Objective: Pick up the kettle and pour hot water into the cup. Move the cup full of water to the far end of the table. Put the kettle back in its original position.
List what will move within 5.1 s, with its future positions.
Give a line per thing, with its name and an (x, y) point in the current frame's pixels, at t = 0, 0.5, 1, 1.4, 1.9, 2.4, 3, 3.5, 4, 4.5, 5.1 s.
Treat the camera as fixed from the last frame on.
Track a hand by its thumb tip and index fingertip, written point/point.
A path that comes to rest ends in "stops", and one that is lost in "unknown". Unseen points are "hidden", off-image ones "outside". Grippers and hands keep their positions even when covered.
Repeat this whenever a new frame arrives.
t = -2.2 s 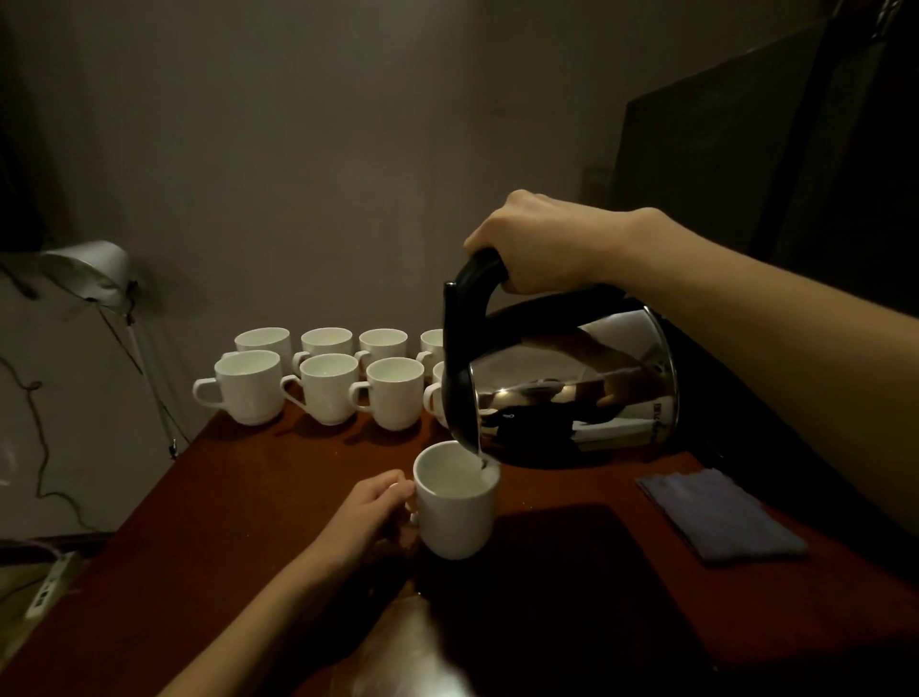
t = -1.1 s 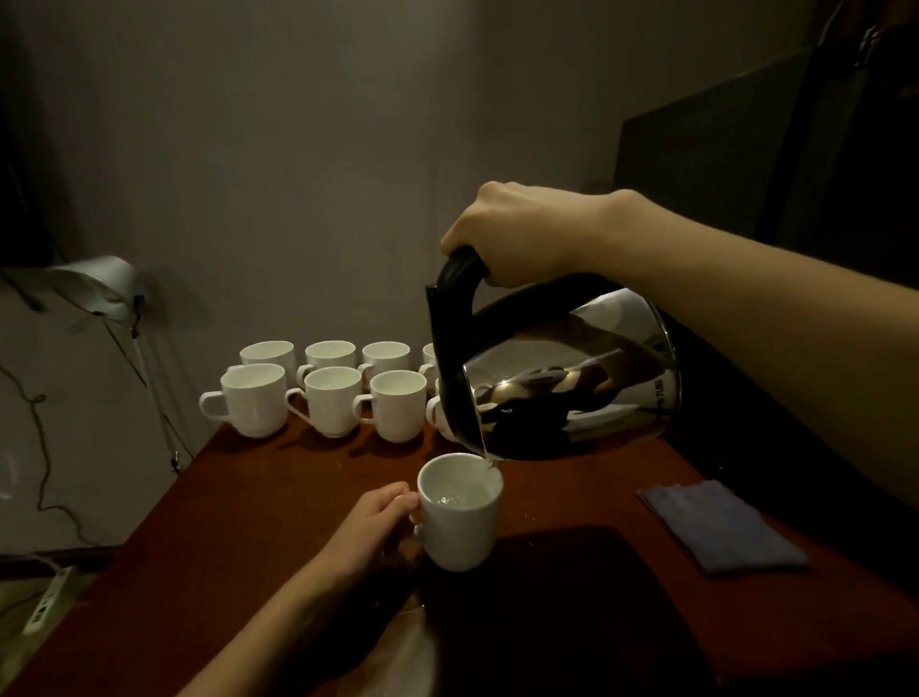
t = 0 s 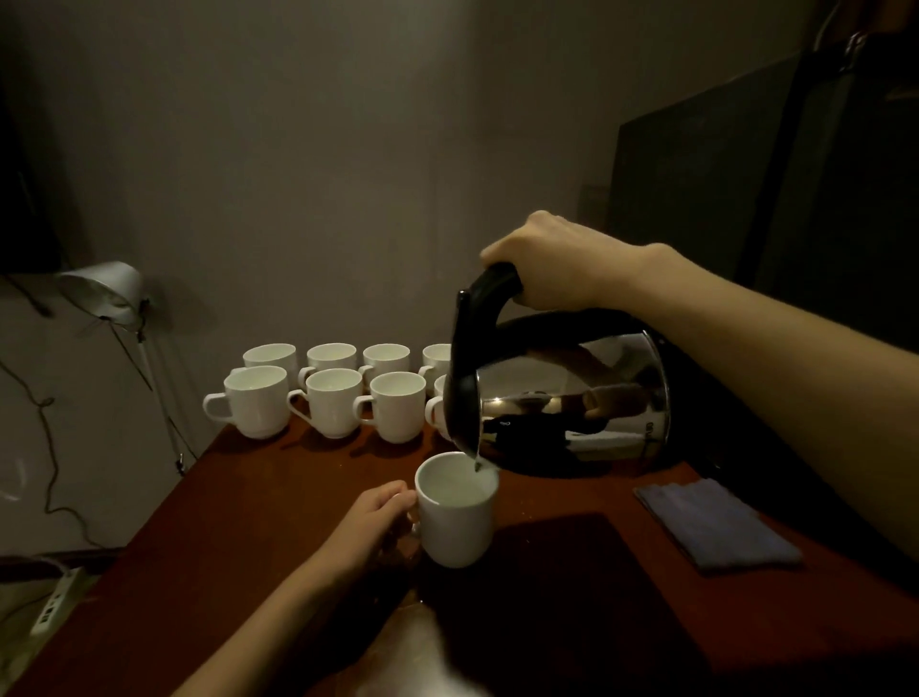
steel electric kettle with black handle: (560, 394) (590, 419) (575, 439) stops
white ceramic mug: (457, 509) (453, 507) (452, 507) (450, 507) (451, 507) (456, 507) (318, 440) (243, 448) stops
left hand: (418, 491)/(417, 519) (417, 489)/(418, 520) (416, 490)/(416, 521) (417, 489)/(419, 519) (414, 492)/(411, 523) (410, 487)/(418, 508) (264, 428)/(277, 438) (187, 440)/(201, 445) (189, 433)/(179, 420) (396, 456)/(387, 419) (563, 453)/(534, 397)
right hand: (503, 288)/(494, 296) (647, 309)/(652, 314) (684, 434)/(687, 417) (666, 430)/(676, 421) (586, 414)/(619, 365) (443, 534)/(469, 465) (307, 457)/(322, 404) (231, 461)/(251, 413) (240, 443)/(263, 396) (401, 479)/(416, 415) (649, 446)/(670, 383)

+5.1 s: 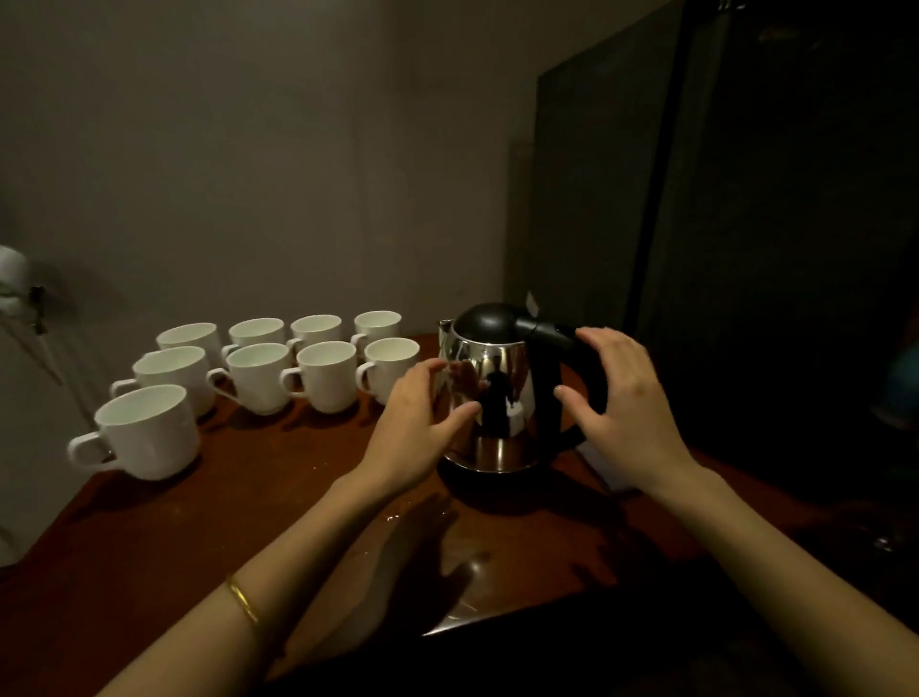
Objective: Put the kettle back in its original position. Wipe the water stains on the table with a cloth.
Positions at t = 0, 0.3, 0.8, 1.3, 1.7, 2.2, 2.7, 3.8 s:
steel electric kettle with black handle: (495, 391) (496, 390) (502, 335) (497, 315) (496, 326) stops
grey-blue cloth: (606, 466) (606, 466) (606, 466) (606, 466) (606, 466) (606, 466) (606, 466) (457, 455)
left hand: (478, 401)/(451, 351) (495, 423)/(458, 368) (501, 362)/(445, 303) (486, 329)/(462, 298) (480, 339)/(459, 300) (485, 361)/(471, 322) (532, 445)/(535, 415) (382, 476)/(387, 437)
right hand: (555, 386)/(573, 325) (558, 369)/(569, 345) (563, 313)/(573, 295) (536, 298)/(547, 280) (526, 310)/(542, 289) (519, 335)/(533, 309) (577, 455)/(590, 415) (431, 520)/(412, 486)

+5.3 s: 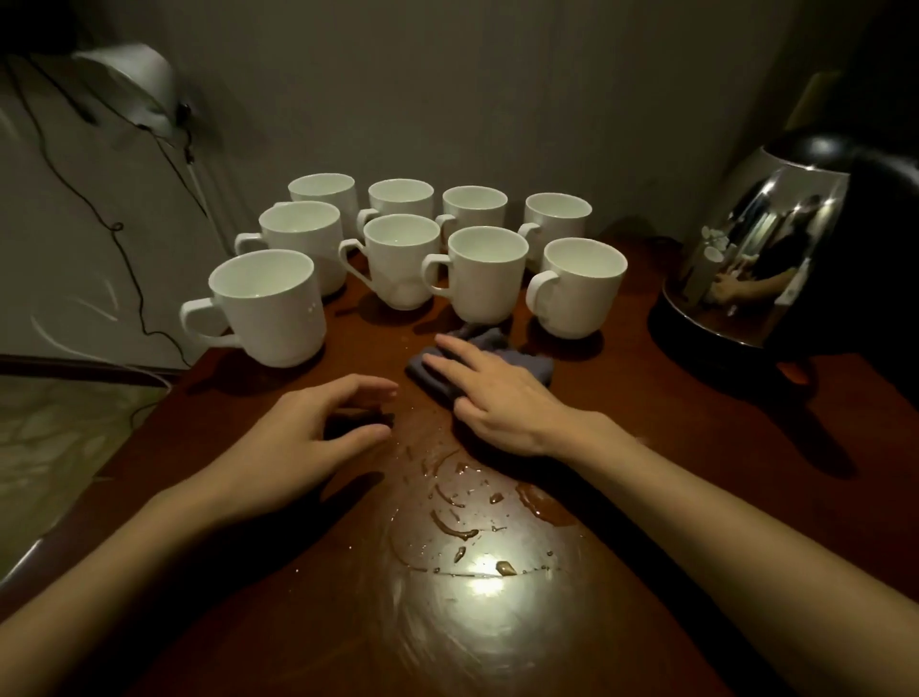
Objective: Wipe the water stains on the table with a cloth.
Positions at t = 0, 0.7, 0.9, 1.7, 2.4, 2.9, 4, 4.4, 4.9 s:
grey-blue cloth: (480, 366) (392, 356) (392, 431) (559, 462) (456, 419) (286, 501) (77, 568) (406, 396) (578, 462)
left hand: (392, 432)/(413, 380) (278, 425)/(297, 387) (288, 432)/(305, 399) (437, 503)/(460, 454) (233, 500)/(268, 450) (140, 490)/(163, 450) outside/(39, 484) (147, 507)/(193, 471) (370, 495)/(411, 468)
right hand: (449, 392)/(419, 344) (359, 395)/(344, 344) (391, 480)/(334, 433) (541, 501)/(495, 440) (418, 454)/(396, 403) (275, 548)/(225, 492) (64, 631)/outside (386, 421)/(356, 376) (551, 499)/(514, 431)

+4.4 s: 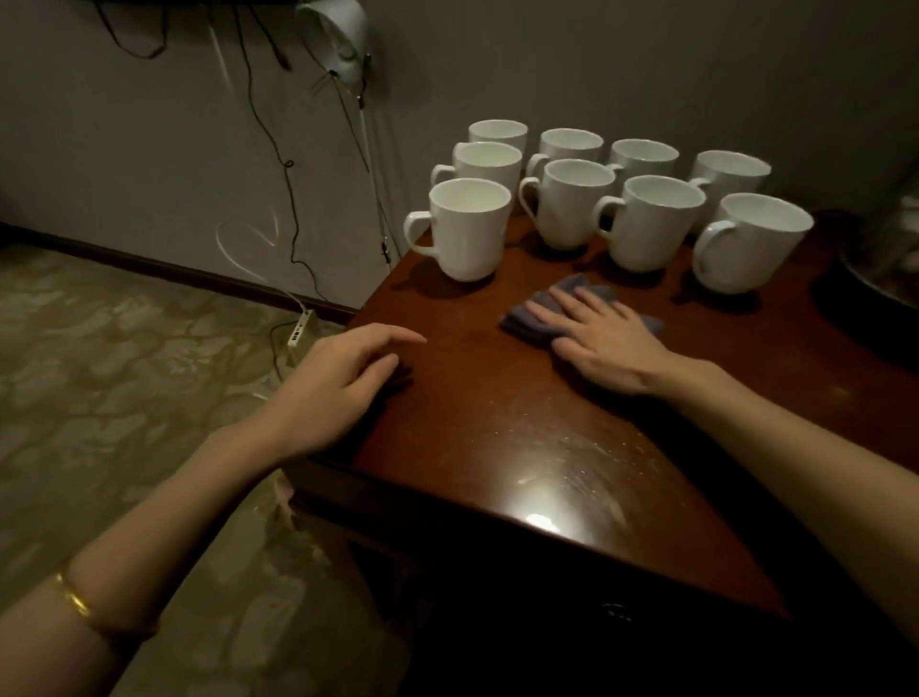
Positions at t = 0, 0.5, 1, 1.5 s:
grey-blue cloth: (574, 315) (742, 384) (737, 509) outside
left hand: (401, 350)/(431, 332) (565, 372)/(598, 359) (668, 412)/(698, 405) (807, 436)/(846, 431)
right hand: (551, 335)/(527, 294) (710, 413)/(677, 355) (717, 570)/(652, 498) outside/(909, 411)

